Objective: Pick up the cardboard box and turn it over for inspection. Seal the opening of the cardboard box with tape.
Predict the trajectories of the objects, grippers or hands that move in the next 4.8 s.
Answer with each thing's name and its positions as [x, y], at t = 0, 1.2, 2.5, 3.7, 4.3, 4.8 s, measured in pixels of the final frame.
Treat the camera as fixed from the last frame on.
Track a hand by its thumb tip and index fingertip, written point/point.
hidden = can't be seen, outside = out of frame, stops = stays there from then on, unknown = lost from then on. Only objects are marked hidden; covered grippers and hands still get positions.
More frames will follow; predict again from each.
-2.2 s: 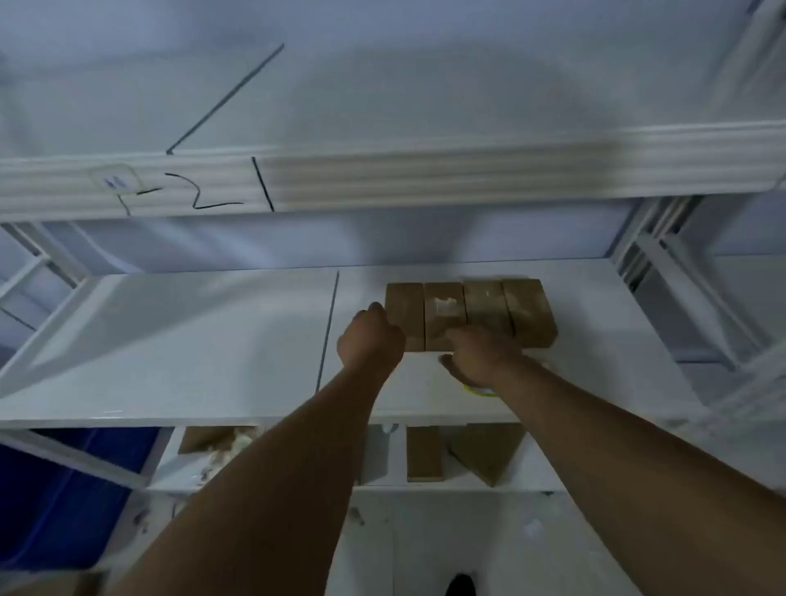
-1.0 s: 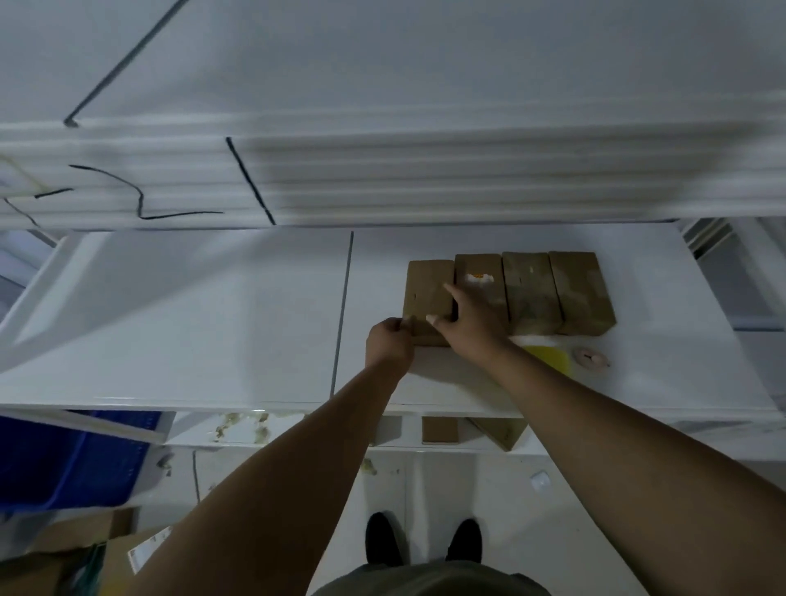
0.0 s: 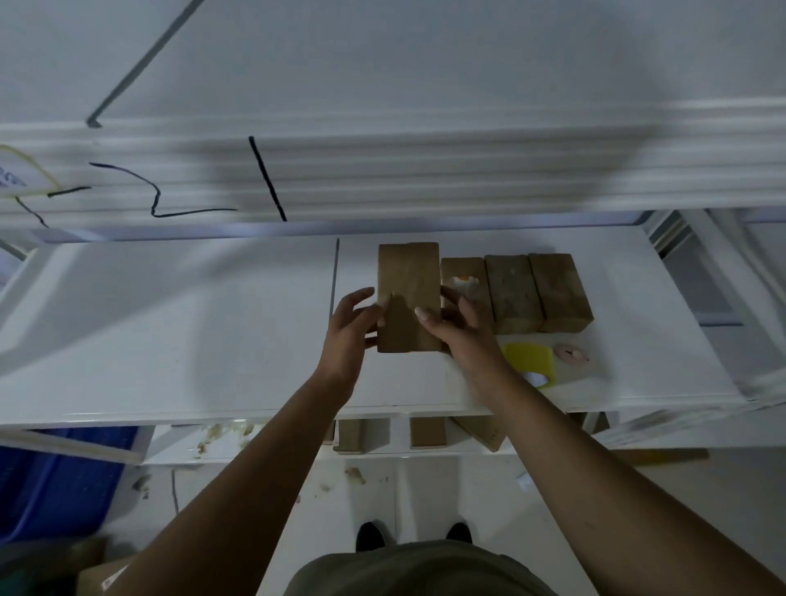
brown cardboard box: [409, 297] [410, 311] [405, 333] [400, 342] stops
left hand: [378, 301]/[376, 289] [388, 301]/[391, 293] [384, 315]/[388, 322] [450, 346]/[468, 328] [480, 369]/[484, 352] [481, 371]/[484, 371]
right hand: [414, 310]/[428, 289] [419, 288]/[418, 298] [411, 312]/[415, 332] [484, 325]/[473, 311] [502, 346]/[515, 349] [514, 363]/[545, 367]

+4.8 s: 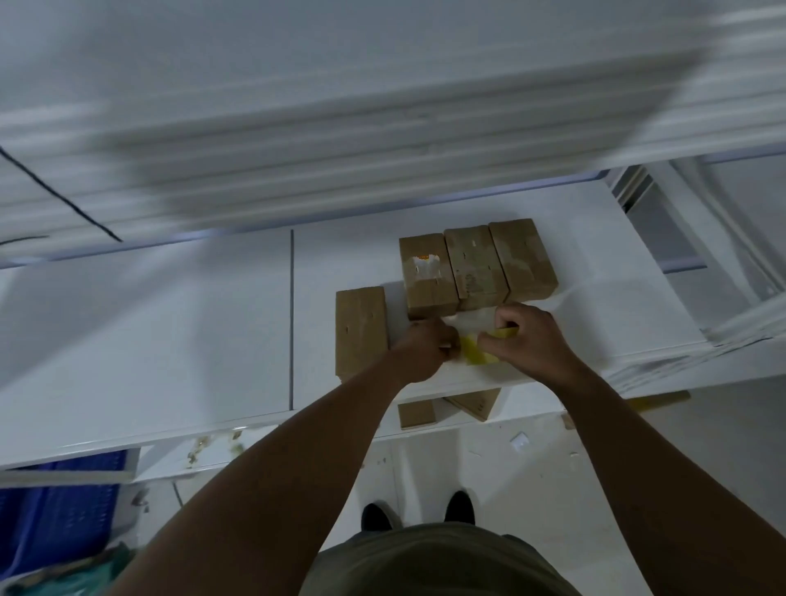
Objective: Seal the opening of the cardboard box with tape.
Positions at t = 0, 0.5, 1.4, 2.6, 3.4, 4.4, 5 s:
yellow tape roll: [484, 345] [526, 319] [425, 327] [401, 322] [414, 333] [467, 337] [461, 330]
left hand: [450, 351]/[453, 350] [470, 343]/[478, 338] [327, 307]/[322, 309] [313, 333]/[322, 318] [330, 340]/[332, 332] [382, 369]/[359, 329] [386, 370]/[359, 332]
right hand: [478, 341]/[509, 342] [513, 298]/[555, 303] [399, 301]/[431, 315] [389, 316]/[412, 325] [425, 321]/[414, 319] [424, 324]/[459, 321] [439, 312]/[456, 318]

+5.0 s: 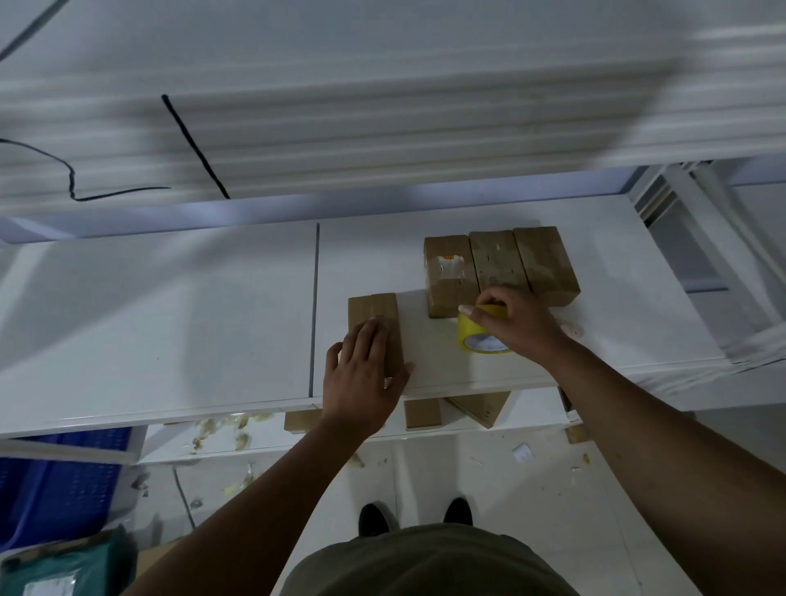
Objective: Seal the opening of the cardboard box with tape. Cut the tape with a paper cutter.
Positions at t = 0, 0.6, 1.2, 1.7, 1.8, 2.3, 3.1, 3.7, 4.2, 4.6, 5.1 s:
brown cardboard box: [375, 327] [375, 327] [375, 327] [375, 327] [375, 327] [375, 327] [375, 327] [375, 327] [375, 327] [375, 327] [352, 335]
yellow tape roll: [484, 329] [463, 326] stops
small pink paper cutter: [572, 329] [559, 322] [558, 328] [551, 341] [557, 341] [525, 274] [422, 339] [412, 330] [417, 344] [418, 365] [422, 364]
left hand: [408, 363]/[383, 325] [427, 358]/[411, 327] [444, 357]/[437, 321] [425, 364]/[419, 333] [422, 366]/[418, 335] [411, 359]/[407, 334] [391, 355]/[377, 319] [390, 358]/[379, 321] [391, 359]/[377, 322] [387, 359]/[374, 323] [370, 355]/[349, 314]
right hand: [464, 309]/[480, 317] [543, 320]/[550, 325] [558, 340]/[565, 323] [540, 352]/[561, 332] [541, 349]/[558, 339] [510, 279]/[521, 292] [422, 343]/[423, 342] [409, 324]/[415, 338] [416, 344]/[424, 357] [414, 362]/[424, 374] [401, 349]/[421, 368]

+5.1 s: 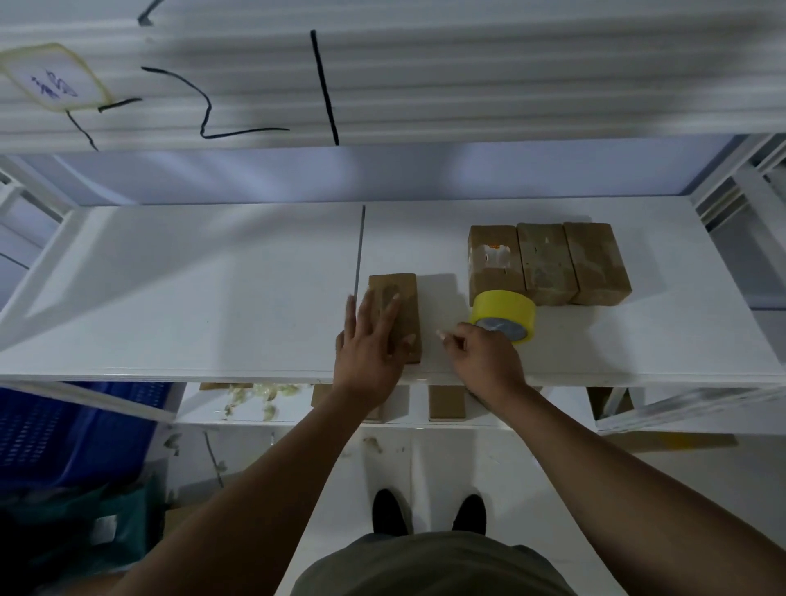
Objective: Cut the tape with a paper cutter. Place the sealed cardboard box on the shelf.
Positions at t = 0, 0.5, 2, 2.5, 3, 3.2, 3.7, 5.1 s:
left hand: [411, 335]/[393, 294] [403, 334]/[373, 308] [390, 299]/[401, 306] [403, 318]/[389, 326] [447, 307]/[449, 284] [476, 321]/[477, 286] [463, 330]/[461, 314] [447, 313]/[459, 312]
right hand: [442, 333]/[461, 353] [391, 321]/[416, 298] [418, 294]/[417, 302] [417, 305]/[420, 303] [470, 291]/[466, 280] [508, 287]/[503, 280] [501, 298]/[514, 301] [516, 314]/[531, 320]

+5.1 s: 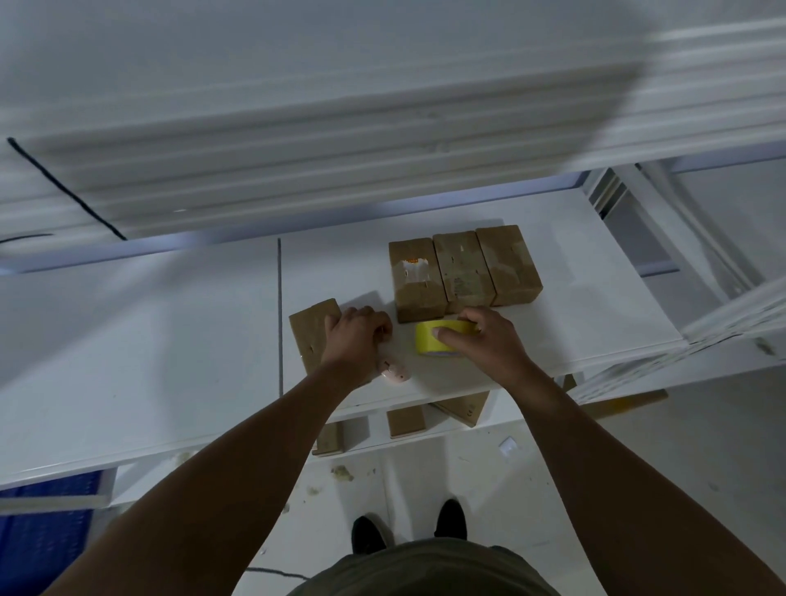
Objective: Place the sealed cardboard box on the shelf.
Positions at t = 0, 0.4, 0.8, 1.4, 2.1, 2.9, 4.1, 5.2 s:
brown cardboard box: [314, 334] [314, 334] [314, 334] [314, 334] [314, 334] [314, 334] [293, 295] [303, 327]
yellow tape roll: [442, 335] [446, 337] [464, 314] [425, 292] [368, 306] [381, 303] [367, 278] [378, 315]
left hand: [375, 339]/[387, 335] [377, 323]/[388, 327] [369, 313]/[380, 319] [314, 333]/[320, 327] [275, 347]/[264, 341] [287, 342]/[274, 345] [258, 280]/[288, 297] [264, 304]/[299, 310]
right hand: [436, 332]/[453, 334] [438, 325]/[457, 330] [456, 295]/[468, 295] [399, 269]/[409, 274] [327, 293]/[374, 295] [343, 294]/[376, 294] [349, 251]/[371, 276] [321, 315]/[380, 323]

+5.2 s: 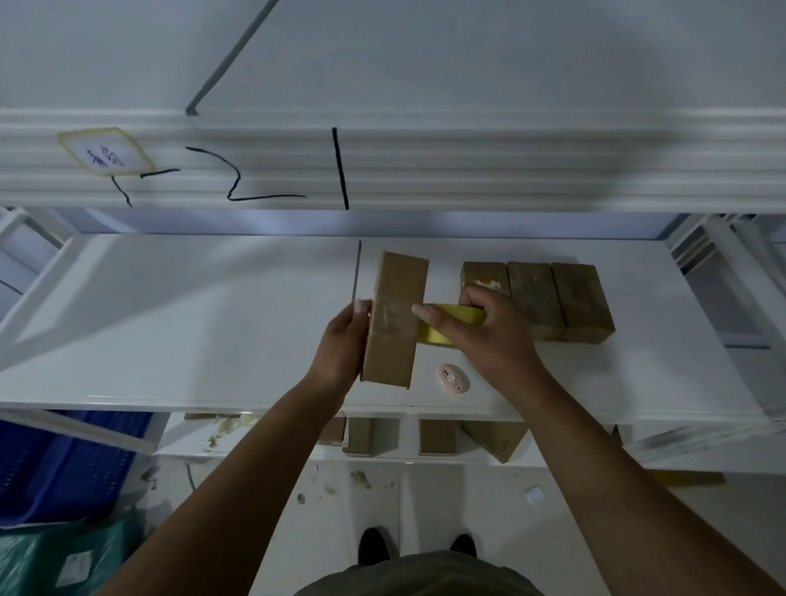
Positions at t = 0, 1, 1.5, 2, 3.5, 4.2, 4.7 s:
brown cardboard box: [394, 318] [359, 311] [384, 313] [372, 304] [384, 327] [377, 340] [382, 341]
yellow tape roll: [450, 324] [454, 325] [447, 317] [442, 313] [449, 336] [507, 348] [488, 353]
left hand: [367, 291]/[387, 304] [332, 293]/[359, 291] [346, 284]/[369, 311] [359, 282]/[359, 283] [361, 310]/[371, 322] [348, 321]/[365, 336] [352, 321]/[359, 325]
right hand: [419, 309]/[469, 327] [447, 312]/[465, 329] [416, 302]/[451, 329] [439, 293]/[445, 307] [441, 295]/[441, 311] [470, 329]/[500, 337] [459, 338]/[478, 316]

